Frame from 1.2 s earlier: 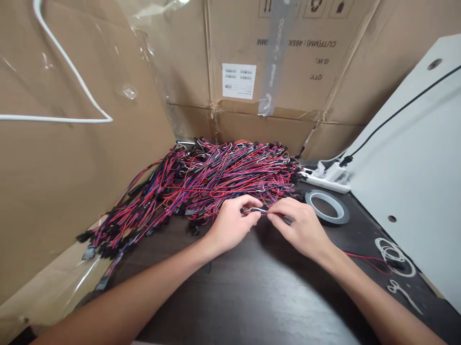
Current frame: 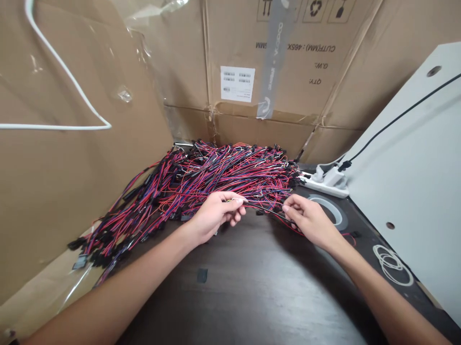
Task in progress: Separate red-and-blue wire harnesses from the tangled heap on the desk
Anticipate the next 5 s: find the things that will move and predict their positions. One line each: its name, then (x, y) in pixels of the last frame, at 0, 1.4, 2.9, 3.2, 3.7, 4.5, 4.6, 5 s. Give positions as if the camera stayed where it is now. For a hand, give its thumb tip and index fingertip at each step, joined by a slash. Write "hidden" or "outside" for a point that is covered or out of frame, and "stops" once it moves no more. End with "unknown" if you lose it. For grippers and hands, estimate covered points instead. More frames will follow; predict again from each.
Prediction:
red-and-blue wire harness: (274, 213) (288, 255) (284, 252) (284, 256) (279, 261) (281, 264) (283, 264) (282, 258)
left hand: (246, 202)/(246, 203) (264, 232)/(258, 235) (256, 224)/(256, 225) (256, 223)/(255, 226) (256, 225)/(252, 227) (254, 226)/(254, 227) (255, 227)/(254, 227) (252, 229)/(253, 229)
right hand: (282, 207)/(285, 214) (263, 230)/(271, 240) (261, 228)/(266, 232) (262, 228)/(263, 231) (259, 236)/(261, 234) (258, 236)/(259, 235) (259, 237)/(261, 235) (261, 233)/(263, 234)

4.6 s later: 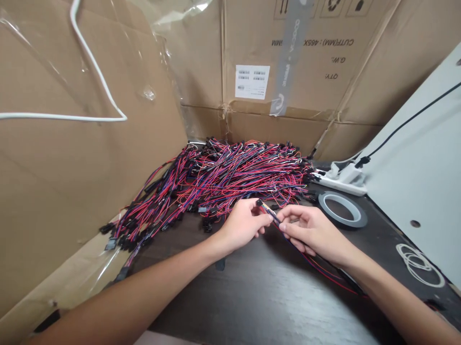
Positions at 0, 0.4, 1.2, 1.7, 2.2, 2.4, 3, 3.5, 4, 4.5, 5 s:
red-and-blue wire harness: (301, 254) (300, 249) (297, 246) (278, 224) (284, 224) (293, 235) (282, 219) (281, 223) (311, 252) (315, 251) (316, 252)
left hand: (271, 218)/(270, 219) (268, 220)/(269, 220) (272, 219)/(272, 220) (273, 224)/(276, 218) (273, 225)/(275, 223) (268, 224)/(271, 223) (269, 218)/(271, 217) (275, 219)/(274, 222) (274, 221)/(275, 223) (267, 222)/(273, 221) (264, 224)/(274, 221)
right hand: (276, 227)/(277, 226) (278, 224)/(279, 225) (278, 225)/(276, 229) (279, 227)/(276, 231) (281, 226)/(279, 233) (287, 220)/(284, 224) (290, 217)/(284, 220) (284, 228)/(278, 224) (285, 224)/(288, 231) (295, 222)/(298, 231) (297, 220)/(295, 225)

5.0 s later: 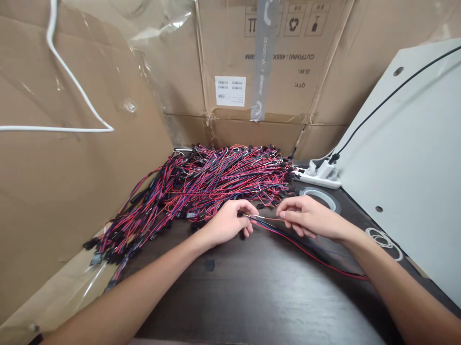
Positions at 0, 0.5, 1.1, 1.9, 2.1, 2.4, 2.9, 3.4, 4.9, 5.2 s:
red-and-blue wire harness: (295, 243) (296, 249) (297, 243) (293, 237) (293, 234) (292, 234) (268, 221) (271, 219) (291, 243) (291, 240)
left hand: (249, 223)/(258, 219) (259, 224)/(257, 227) (255, 216)/(253, 223) (248, 211)/(247, 219) (248, 213)/(249, 218) (248, 213)/(249, 220) (248, 223)/(256, 219) (256, 216)/(255, 211) (256, 214)/(255, 221) (257, 212)/(255, 219)
right hand: (279, 216)/(277, 221) (278, 217)/(278, 222) (277, 220)/(290, 231) (282, 222)/(301, 223) (281, 216)/(296, 219) (283, 217)/(280, 224) (272, 219)/(267, 220) (274, 218)/(273, 225) (274, 211)/(279, 214) (272, 220)/(278, 219)

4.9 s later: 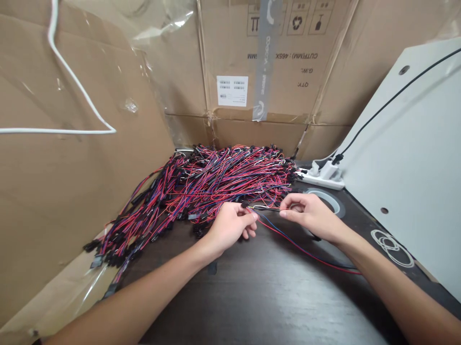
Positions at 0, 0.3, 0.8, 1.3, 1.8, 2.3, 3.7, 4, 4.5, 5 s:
red-and-blue wire harness: (295, 245) (296, 243) (296, 247) (295, 253) (296, 256) (296, 249) (291, 246) (292, 247) (294, 250) (295, 251)
left hand: (259, 215)/(258, 223) (260, 214)/(258, 221) (260, 210)/(256, 215) (261, 209)/(254, 213) (261, 210)/(253, 212) (259, 209)/(251, 212) (259, 212)/(255, 212) (259, 214)/(255, 212) (261, 217)/(256, 212) (266, 230)/(258, 228)
right hand: (278, 213)/(283, 216) (276, 221)/(282, 221) (274, 229)/(280, 228) (275, 233)/(277, 238) (275, 235)/(266, 240) (275, 229)/(278, 238) (273, 222)/(277, 227) (272, 228)/(278, 232) (272, 229)/(281, 232) (275, 223)/(281, 225)

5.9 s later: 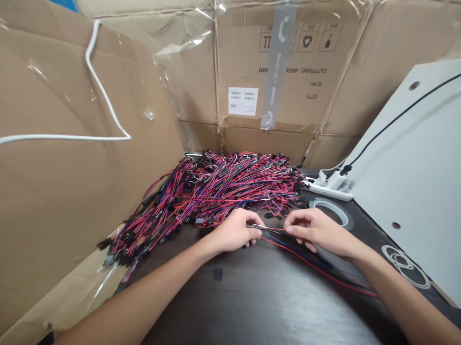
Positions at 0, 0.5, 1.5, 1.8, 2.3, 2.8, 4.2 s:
red-and-blue wire harness: (299, 254) (292, 236) (222, 261) (229, 265) (221, 257) (231, 254) (252, 275)
left hand: (261, 233)/(265, 235) (251, 213)/(253, 213) (147, 305)/(148, 305) (165, 308)/(167, 292) (303, 233)/(307, 232) (296, 229)/(296, 224) (298, 239)/(298, 232)
right hand: (283, 230)/(287, 235) (286, 234)/(291, 240) (280, 258)/(282, 256) (298, 250)/(289, 248) (313, 248)/(303, 244) (303, 231)/(300, 227) (301, 220)/(315, 227)

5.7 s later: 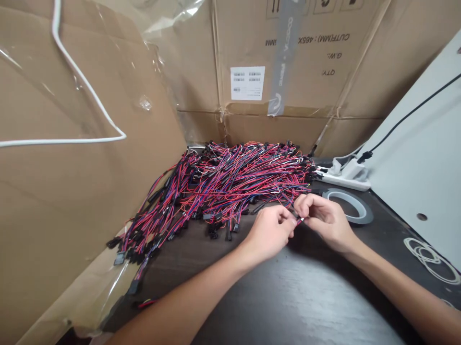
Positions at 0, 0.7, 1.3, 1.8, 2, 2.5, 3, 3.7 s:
red-and-blue wire harness: (299, 221) (291, 226) (293, 222) (296, 221) (288, 227) (268, 246) (300, 219) (299, 217)
left hand: (295, 219)/(295, 225) (289, 220)/(292, 227) (290, 221)/(291, 228) (296, 217)/(299, 225) (297, 216)/(299, 225) (298, 216)/(300, 217) (299, 223)/(295, 224) (297, 220)/(295, 225)
right hand: (301, 217)/(306, 218) (294, 225)/(291, 229) (296, 220)/(296, 224) (302, 216)/(302, 218) (305, 217)/(304, 217) (307, 215)/(304, 216) (303, 220)/(300, 221) (300, 214)/(297, 212)

